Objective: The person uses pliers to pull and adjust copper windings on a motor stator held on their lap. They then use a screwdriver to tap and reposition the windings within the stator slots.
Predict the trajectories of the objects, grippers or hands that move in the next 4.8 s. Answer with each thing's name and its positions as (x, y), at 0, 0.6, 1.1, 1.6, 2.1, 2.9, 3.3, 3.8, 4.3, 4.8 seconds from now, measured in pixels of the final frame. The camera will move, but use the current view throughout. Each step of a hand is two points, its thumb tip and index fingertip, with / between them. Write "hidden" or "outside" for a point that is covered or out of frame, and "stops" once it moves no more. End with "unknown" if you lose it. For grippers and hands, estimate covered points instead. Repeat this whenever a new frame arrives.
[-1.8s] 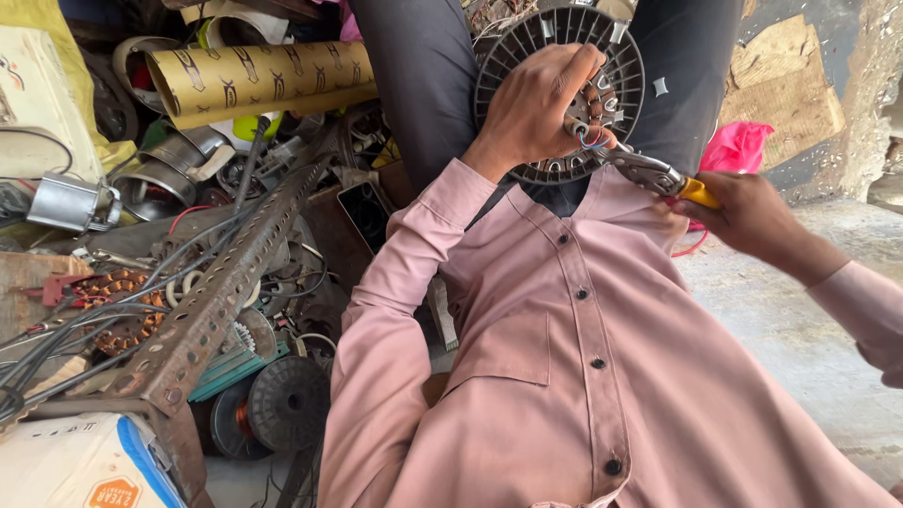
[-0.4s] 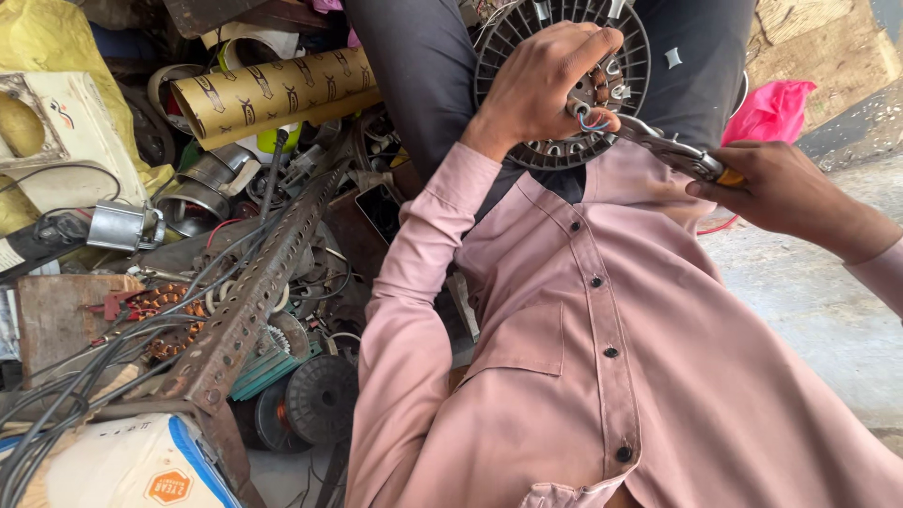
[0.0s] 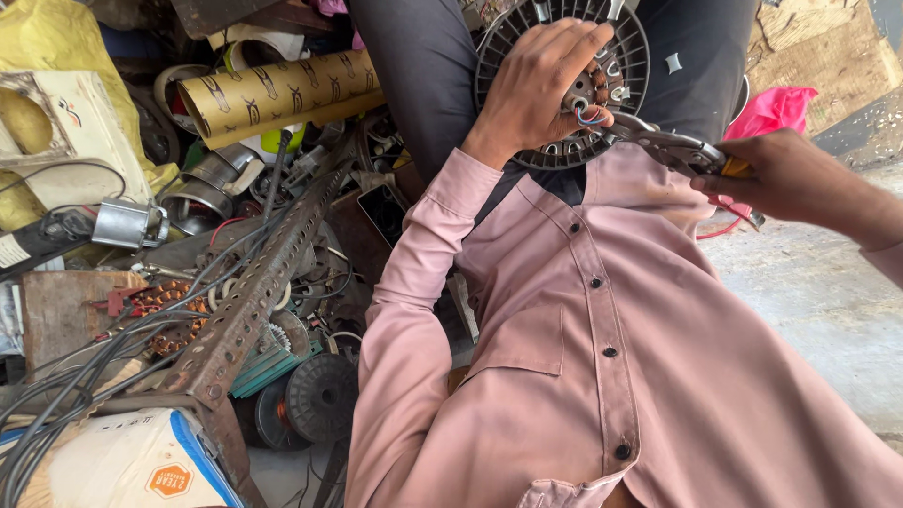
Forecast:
copper-wound motor stator with black ribbed disc: (576, 82) (572, 87) (563, 87) (558, 86) (578, 92) (581, 89) (578, 92) (582, 95) (573, 100) (572, 95)
yellow-handled locking pliers: (684, 151) (688, 147) (667, 148) (656, 159) (642, 167) (639, 170) (638, 178) (620, 185) (646, 175) (661, 158)
left hand: (621, 126)/(607, 20) (618, 130)/(602, 25) (603, 140)/(592, 51) (595, 142)/(588, 50) (611, 153)/(605, 46) (609, 141)/(605, 45) (602, 151)/(595, 63) (607, 155)/(605, 49) (593, 161)/(601, 60) (586, 136)/(587, 47)
right hand: (700, 189)/(723, 183) (710, 183)/(736, 170) (676, 178)/(701, 168) (673, 209)/(660, 180) (644, 205)/(680, 200) (649, 207)/(665, 208) (647, 216)/(651, 202) (620, 210)/(635, 199) (654, 210)/(682, 205) (679, 197)/(708, 187)

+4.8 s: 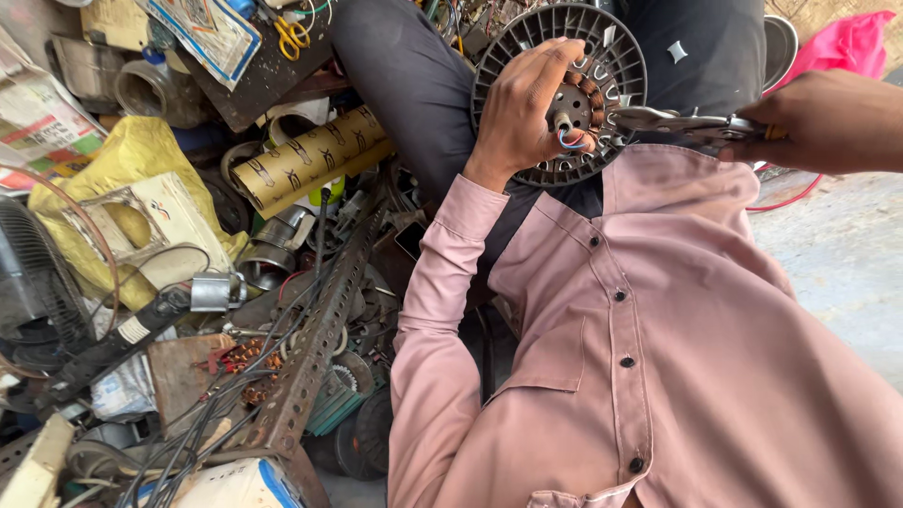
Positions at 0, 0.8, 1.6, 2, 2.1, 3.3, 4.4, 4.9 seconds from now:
copper-wound motor stator with black ribbed disc: (569, 99) (559, 97) (554, 105) (553, 106) (555, 107) (559, 106) (544, 109) (549, 107)
yellow-handled locking pliers: (701, 127) (682, 124) (692, 146) (682, 155) (678, 160) (695, 143) (670, 131) (695, 124)
left hand: (587, 138)/(579, 45) (594, 139)/(577, 50) (587, 151)/(579, 64) (589, 157)/(581, 63) (592, 174)/(582, 64) (583, 150)/(556, 54) (577, 161)/(563, 68) (577, 151)/(564, 54)
right hand: (730, 166)/(766, 146) (695, 148)/(709, 124) (735, 189)/(721, 170) (716, 187)/(715, 184) (698, 190)/(729, 189) (728, 181)/(748, 159) (693, 157)/(733, 135) (758, 150)/(756, 107)

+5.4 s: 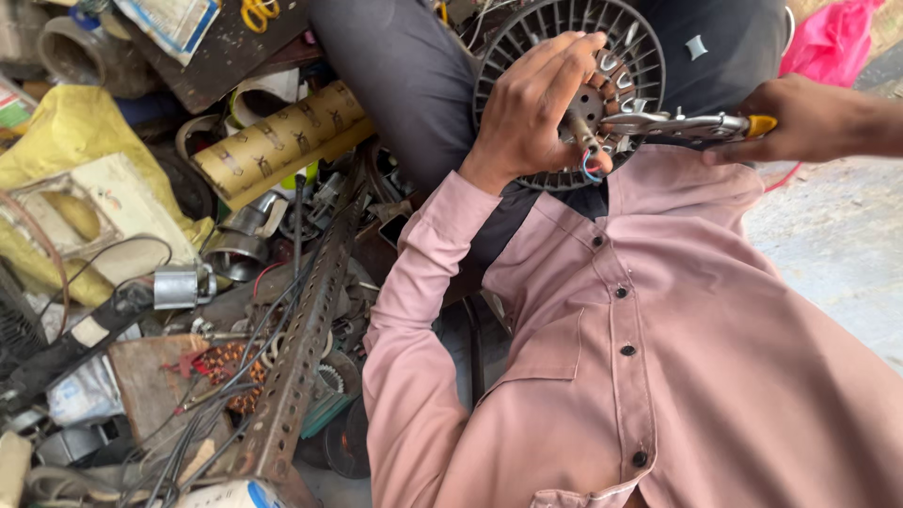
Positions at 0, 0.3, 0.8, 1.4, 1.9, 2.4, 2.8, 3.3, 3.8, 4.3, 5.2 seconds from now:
copper-wound motor stator with black ribbed disc: (580, 96) (585, 101) (587, 104) (586, 107) (563, 111) (587, 109) (594, 106) (596, 108) (596, 107) (589, 109) (577, 116)
yellow-handled locking pliers: (694, 127) (686, 137) (718, 119) (702, 112) (690, 128) (705, 127) (704, 129) (707, 138) (723, 126) (719, 117) (689, 150)
left hand: (627, 160)/(596, 45) (620, 158)/(604, 41) (625, 151)/(577, 38) (624, 158)/(592, 48) (611, 164)/(586, 58) (622, 177)/(613, 53) (627, 173)/(618, 46) (628, 168)/(620, 49) (629, 156)/(609, 31) (624, 154)/(604, 46) (615, 188)/(614, 59)
right hand: (713, 166)/(746, 143) (706, 163)/(731, 135) (747, 165)/(765, 129) (743, 135)/(765, 105) (713, 155)/(758, 138) (754, 163)/(738, 127) (725, 168)/(751, 153) (740, 176)/(757, 155) (767, 169)/(788, 131) (764, 152)/(808, 140) (712, 181)/(747, 158)

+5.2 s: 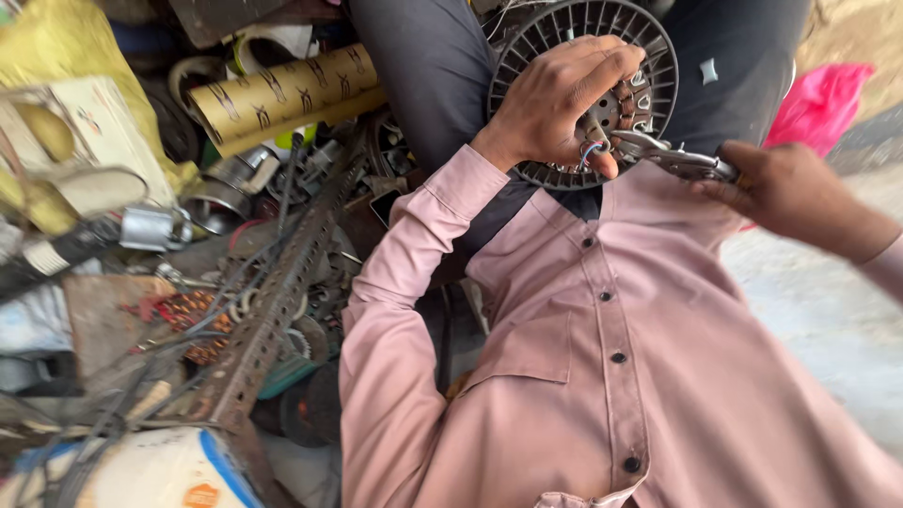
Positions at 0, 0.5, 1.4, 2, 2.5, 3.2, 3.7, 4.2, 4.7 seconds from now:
copper-wound motor stator with black ribbed disc: (593, 102) (607, 110) (615, 115) (612, 113) (609, 117) (600, 110) (592, 108) stops
yellow-handled locking pliers: (684, 162) (675, 168) (663, 167) (673, 177) (665, 180) (656, 168) (682, 170) (689, 158) (684, 144)
left hand: (619, 178)/(637, 51) (628, 179)/(643, 58) (640, 186)/(651, 62) (629, 186)/(643, 64) (632, 182)/(648, 67) (620, 155)/(626, 54) (614, 156)/(595, 42) (612, 161)/(594, 49) (610, 159)/(598, 49)
right hand: (701, 195)/(736, 178) (714, 208)/(705, 191) (670, 207)/(700, 201) (681, 210)/(701, 209) (683, 221)/(680, 207) (668, 198)/(684, 191) (692, 209)/(724, 203) (704, 203)/(740, 198) (706, 183)/(740, 174)

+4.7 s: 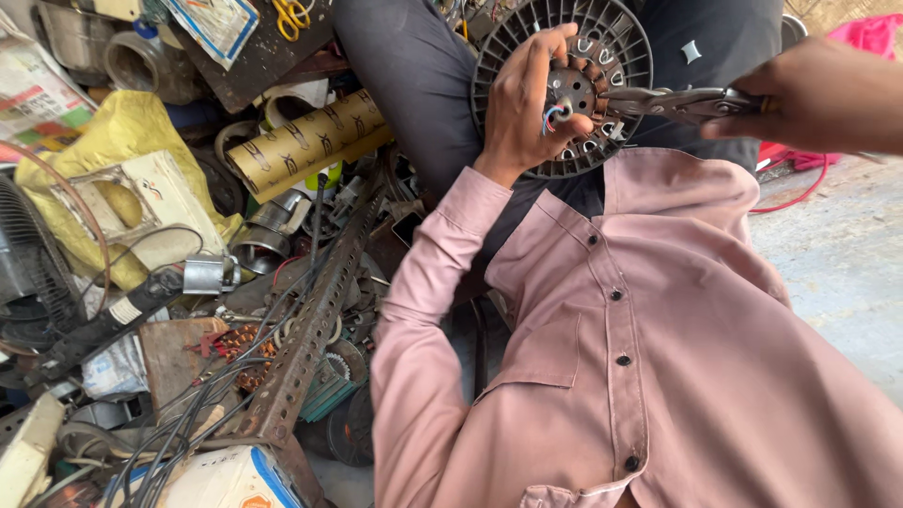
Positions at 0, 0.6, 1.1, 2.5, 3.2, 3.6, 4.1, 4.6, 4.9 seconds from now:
yellow-handled locking pliers: (691, 104) (676, 125) (687, 136) (671, 133) (705, 121) (715, 110) (708, 112) (708, 109) (713, 107)
left hand: (591, 128)/(568, 28) (596, 142)/(584, 35) (603, 147)/(592, 35) (608, 145)/(600, 29) (605, 139)/(593, 18) (604, 144)/(589, 21) (599, 149)/(580, 31) stops
right hand: (722, 139)/(760, 124) (686, 157)/(724, 141) (751, 170)/(738, 154) (695, 164)/(716, 148) (727, 165)/(759, 151) (743, 147)/(790, 136) (742, 143)/(786, 132) (745, 134)/(792, 125) (752, 134)/(796, 126)

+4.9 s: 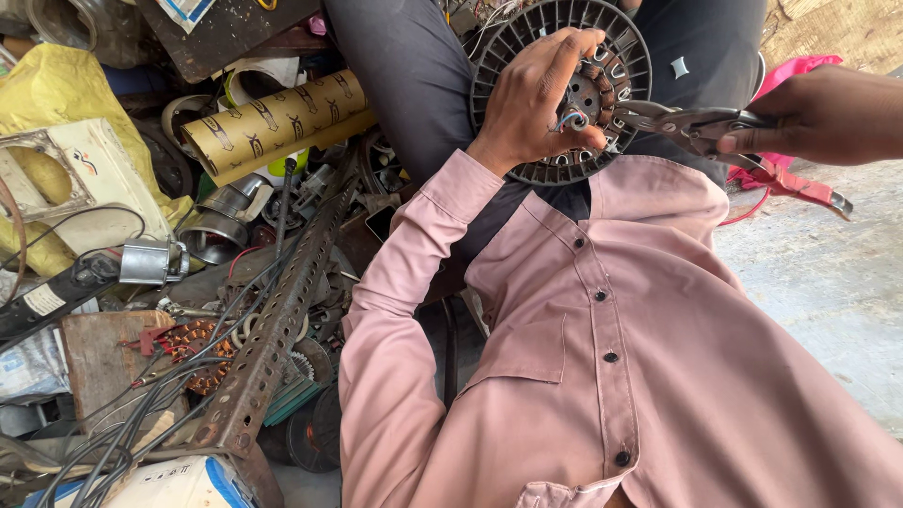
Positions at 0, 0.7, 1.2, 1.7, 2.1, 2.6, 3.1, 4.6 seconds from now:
copper-wound motor stator with black ribbed disc: (573, 93) (567, 94) (569, 99) (573, 101) (583, 102) (581, 100) (578, 103) (583, 112)
yellow-handled locking pliers: (694, 126) (666, 137) (658, 138) (666, 145) (659, 154) (659, 178) (677, 151) (661, 160)
left hand: (607, 149)/(593, 36) (608, 144)/(589, 46) (601, 143)/(595, 47) (608, 158)/(606, 49) (621, 168)/(619, 48) (609, 149)/(595, 55) (612, 144)/(571, 21) (616, 166)/(604, 49)
right hand: (729, 154)/(763, 150) (683, 167)/(710, 161) (672, 176)/(705, 166) (718, 191)/(696, 173) (676, 193)/(699, 185) (681, 218)/(696, 188) (703, 196)/(731, 179) (698, 208)/(686, 192)

